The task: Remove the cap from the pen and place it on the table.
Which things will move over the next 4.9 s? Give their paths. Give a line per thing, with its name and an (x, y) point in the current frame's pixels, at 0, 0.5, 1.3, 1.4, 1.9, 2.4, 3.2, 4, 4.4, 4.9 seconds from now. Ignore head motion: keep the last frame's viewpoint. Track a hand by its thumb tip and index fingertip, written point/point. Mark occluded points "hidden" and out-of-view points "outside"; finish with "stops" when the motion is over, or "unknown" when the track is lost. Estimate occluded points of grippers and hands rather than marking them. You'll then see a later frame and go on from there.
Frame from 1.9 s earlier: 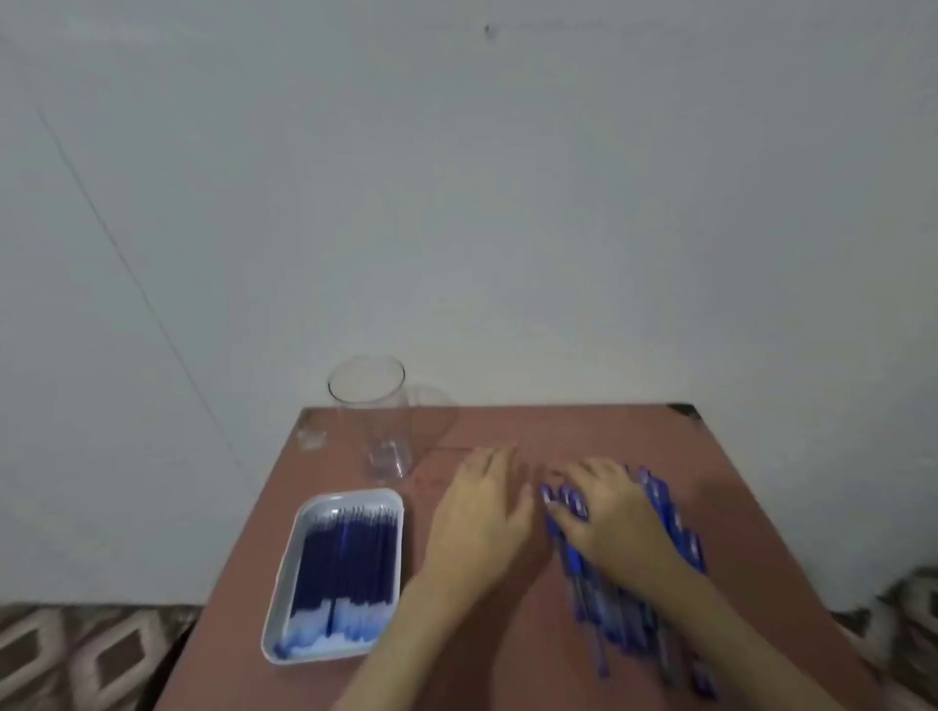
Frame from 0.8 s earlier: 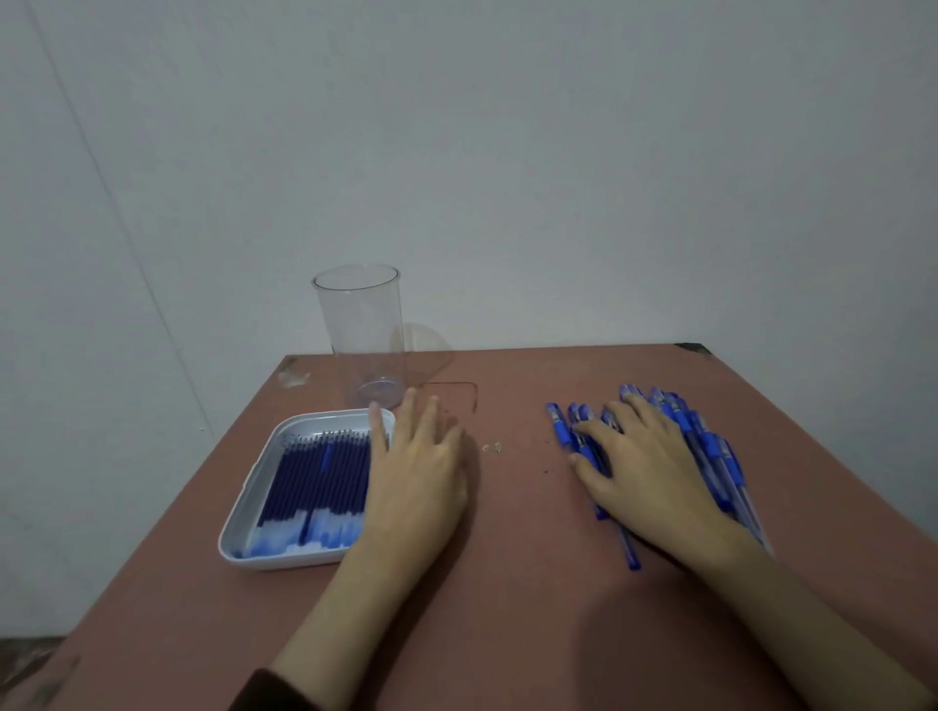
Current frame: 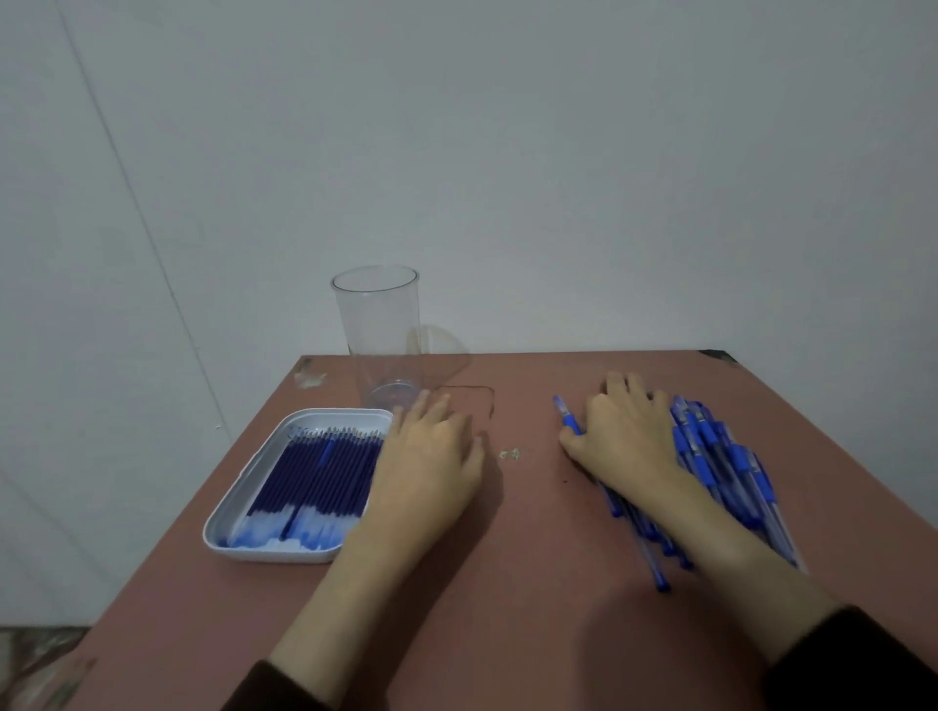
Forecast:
blue gel pen: (575, 430) (569, 407) (590, 414) (608, 402) (557, 429) (561, 397) (580, 410) (568, 423) (643, 391) (607, 418)
clear pen cap with blue clip: (563, 408) (520, 394) (523, 426) (535, 459) (550, 511) stops
small metal pen tip cone: hidden hidden (559, 406) (574, 391) (527, 387) (535, 374) (523, 478) stops
blue ink refill: hidden hidden hidden hidden hidden hidden (541, 392) (532, 429) (534, 393) (533, 404)
left hand: (480, 425)/(474, 401) (506, 397)/(516, 380) (517, 420)/(518, 416) (529, 446)/(525, 447) (531, 391)/(553, 375) (522, 386)/(522, 357) (529, 478)/(531, 468) (525, 429)/(532, 415) (493, 389)/(504, 386) (496, 395)/(506, 386)
right hand: (566, 417)/(591, 432) (538, 401)/(526, 386) (560, 418)/(561, 392) (591, 406)/(587, 387) (541, 402)/(528, 445) (543, 391)/(533, 390) (555, 407)/(559, 404) (556, 429)/(549, 422) (628, 393)/(617, 384) (577, 428)/(595, 417)

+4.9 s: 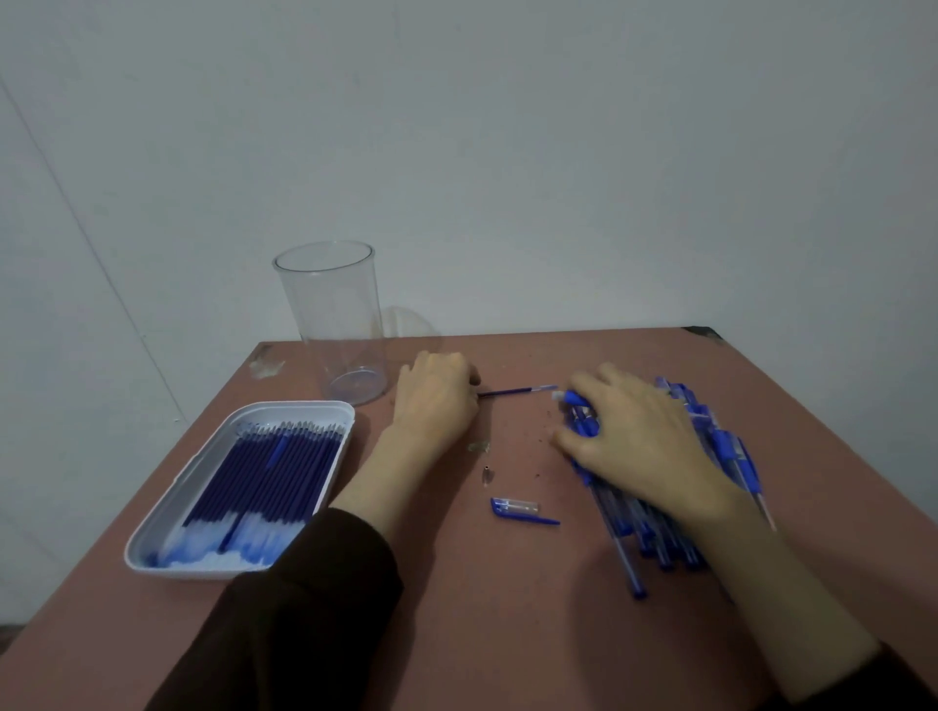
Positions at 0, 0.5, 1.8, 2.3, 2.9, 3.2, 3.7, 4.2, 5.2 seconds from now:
blue gel pen: (582, 406) (592, 432) (495, 427) (511, 384) (533, 392) (526, 396) (545, 374) (537, 376) (501, 390)
small metal pen tip cone: (487, 475) (487, 475) (487, 475) (487, 475) (487, 475) (487, 475) (487, 475) (472, 377) (474, 371)
blue ink refill: (501, 393) (479, 396) stops
blue ink refill: hidden hidden hidden (392, 355) (424, 359) (425, 364) (520, 324) (503, 359) hidden
left hand: (465, 382)/(477, 372) (440, 381)/(441, 371) (296, 462)/(262, 458) (391, 337)/(395, 328) (412, 348)/(409, 344) (414, 352)/(412, 349) (490, 413)/(499, 390) (478, 389)/(483, 375) (488, 372)/(471, 333)
right hand: (550, 417)/(569, 406) (587, 431)/(570, 399) (471, 428)/(469, 414) (493, 384)/(473, 374) (514, 387)/(507, 385) (505, 397)/(493, 385) (529, 349)/(508, 343) (518, 376)/(502, 366) (493, 384)/(492, 387)

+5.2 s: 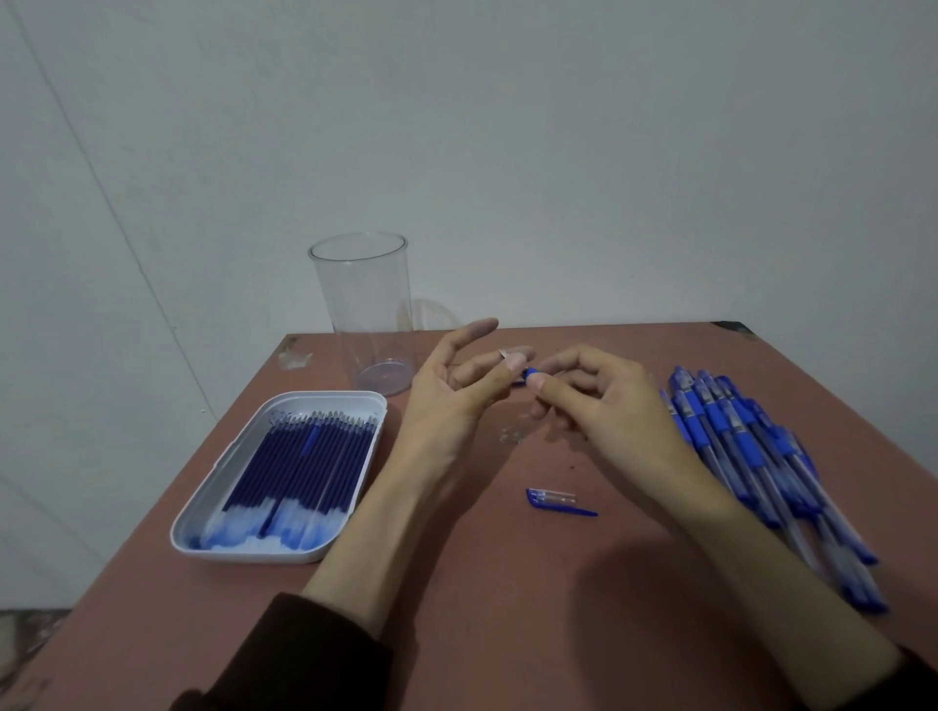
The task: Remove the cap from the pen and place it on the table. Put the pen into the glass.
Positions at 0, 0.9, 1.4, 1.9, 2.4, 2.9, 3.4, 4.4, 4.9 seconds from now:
blue gel pen: (539, 380) (548, 378) (546, 391) (587, 370) (579, 381) (558, 400) (545, 389) (360, 298) (369, 311)
clear pen cap with blue clip: (557, 501) (557, 501) (557, 501) (557, 501) (502, 397) (513, 403) (505, 381) (353, 250) (358, 260)
small metal pen tip cone: (511, 361) (518, 343) (512, 358) (556, 333) (533, 381) hidden hidden hidden hidden
left hand: (528, 361)/(507, 323) (535, 343)/(538, 349) (521, 355)/(546, 364) (577, 457)/(570, 432) (512, 407)/(518, 387) (527, 410)/(537, 392) (520, 385)/(522, 358) (362, 242)/(370, 238) (362, 211)/(374, 232)
right hand: (531, 374)/(529, 377) (536, 359)/(522, 368) (531, 375)/(523, 390) (573, 349)/(566, 356) (574, 382)/(550, 377) (550, 401)/(530, 388) (541, 385)/(524, 375) (514, 401)/(515, 347) (528, 392)/(519, 358)

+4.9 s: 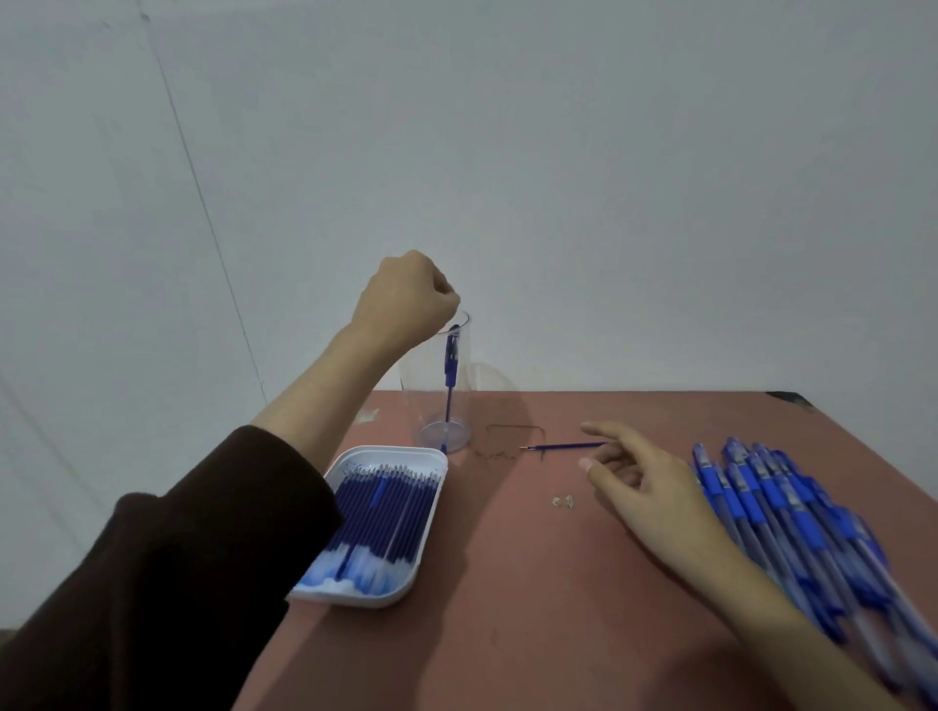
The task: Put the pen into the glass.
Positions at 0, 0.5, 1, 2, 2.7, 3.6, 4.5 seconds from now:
blue gel pen: hidden (688, 512) (680, 513) (657, 470) (616, 444) (606, 442) (641, 450)
clear pen cap with blue clip: hidden (664, 472) (637, 463) (571, 476) (616, 565) stops
small metal pen tip cone: hidden hidden hidden (623, 455) (593, 420) (584, 418) (564, 452)
left hand: (437, 295)/(446, 312) (585, 462)/(598, 454) (560, 455)/(573, 447) (573, 473)/(574, 463) (589, 456)/(606, 442) (567, 432)/(563, 400) (568, 455)/(566, 451)
right hand: (581, 459)/(572, 426) (657, 475)/(673, 480) (634, 471)/(650, 474) (637, 472)/(625, 449) (612, 443)/(593, 442) (597, 442)/(585, 436) (625, 453)/(622, 442)

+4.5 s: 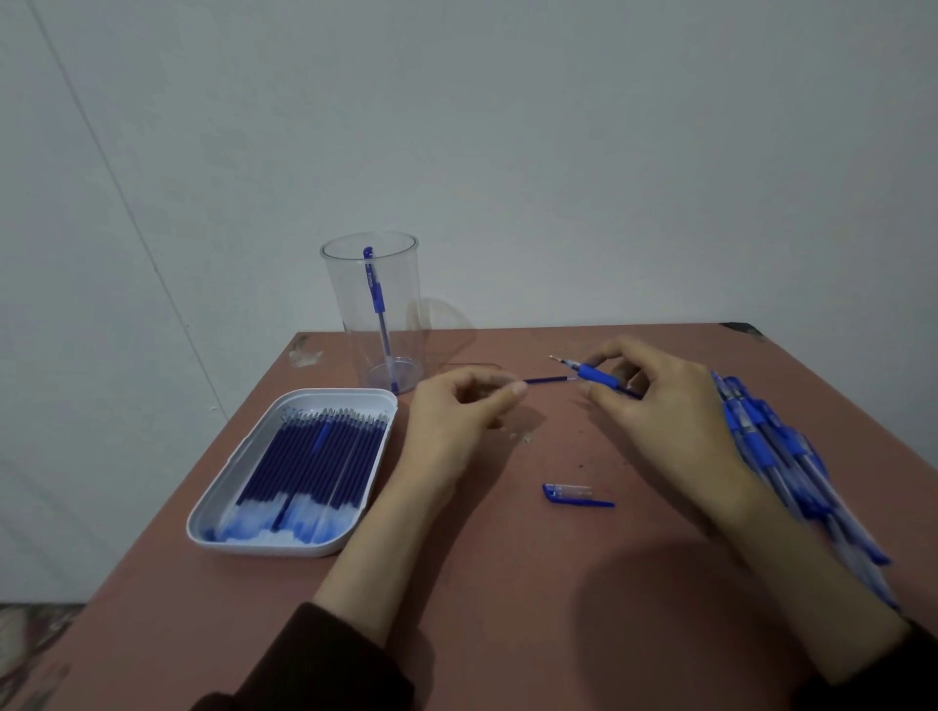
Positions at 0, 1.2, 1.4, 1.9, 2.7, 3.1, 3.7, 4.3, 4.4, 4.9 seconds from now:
blue gel pen: (601, 378) (579, 406) (594, 401) (619, 392) (614, 390) (572, 413) (560, 419) (567, 405) (579, 395) (587, 387)
small metal pen tip cone: (520, 384) (547, 463) stops
blue ink refill: (561, 361) (547, 407) (546, 401) (533, 403) (542, 382) (530, 389) stops
blue ink refill: hidden hidden hidden hidden hidden hidden hidden (441, 328) (465, 332) (482, 354)
left hand: (525, 388)/(522, 383) (545, 404)/(551, 388) (522, 397)/(533, 382) (495, 399)/(509, 387) (509, 373)/(519, 356) (397, 391)/(403, 384) (342, 455)/(321, 459) (431, 315)/(434, 323) (455, 322)/(459, 323) (498, 355)/(479, 338)
right hand: (584, 383)/(581, 371) (558, 417)/(549, 401) (576, 410)/(565, 396) (611, 399)/(594, 392) (598, 393)/(592, 384) (552, 414)/(547, 403) (542, 423)/(540, 419) (552, 410)/(546, 404) (561, 399)/(555, 392) (573, 391)/(562, 380)

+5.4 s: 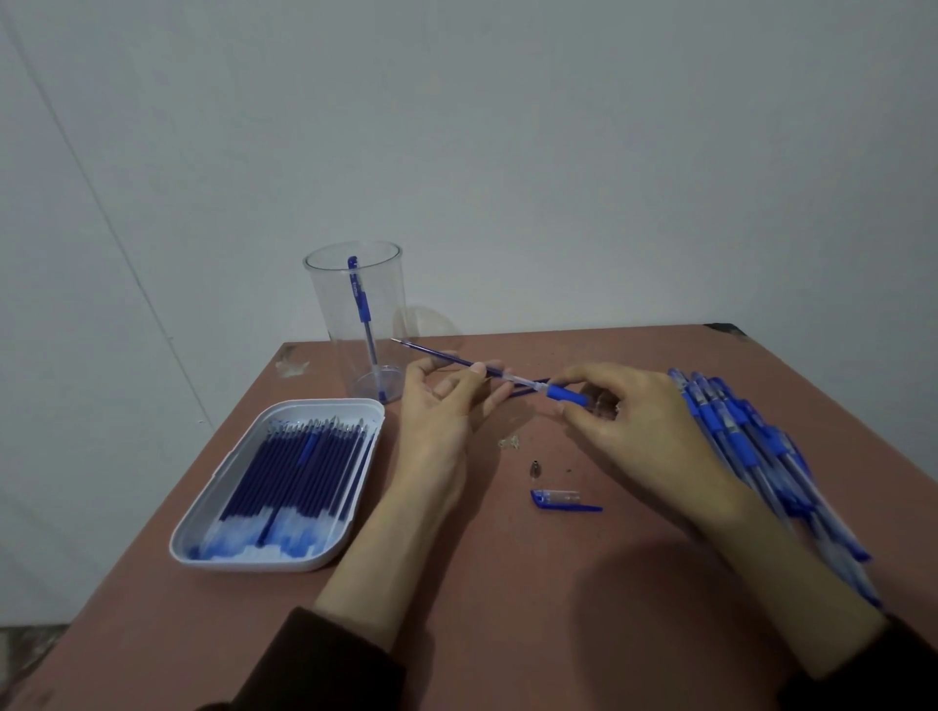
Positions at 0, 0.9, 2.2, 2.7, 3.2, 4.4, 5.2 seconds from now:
blue gel pen: (572, 397) (604, 373) (548, 385) (554, 381) (555, 410) (579, 408) (563, 407)
clear pen cap with blue clip: (561, 500) (561, 500) (561, 500) (561, 500) (561, 500) (508, 412) (517, 410)
small metal pen tip cone: (535, 468) hidden (520, 362) (528, 352) (521, 370) (542, 411) hidden
blue ink refill: (466, 362) (590, 316) hidden hidden hidden hidden hidden
left hand: (481, 363)/(464, 346) (548, 469)/(557, 447) (538, 364)/(521, 345) (528, 366)/(537, 360) (532, 375)/(547, 378) (530, 416)/(527, 400) (537, 414)/(538, 399)
right hand: (555, 401)/(546, 382) (597, 345)/(572, 341) (540, 382)/(520, 382) (545, 375)/(524, 379) (544, 394)/(513, 410) (578, 412)/(552, 401) (552, 409)/(540, 401)

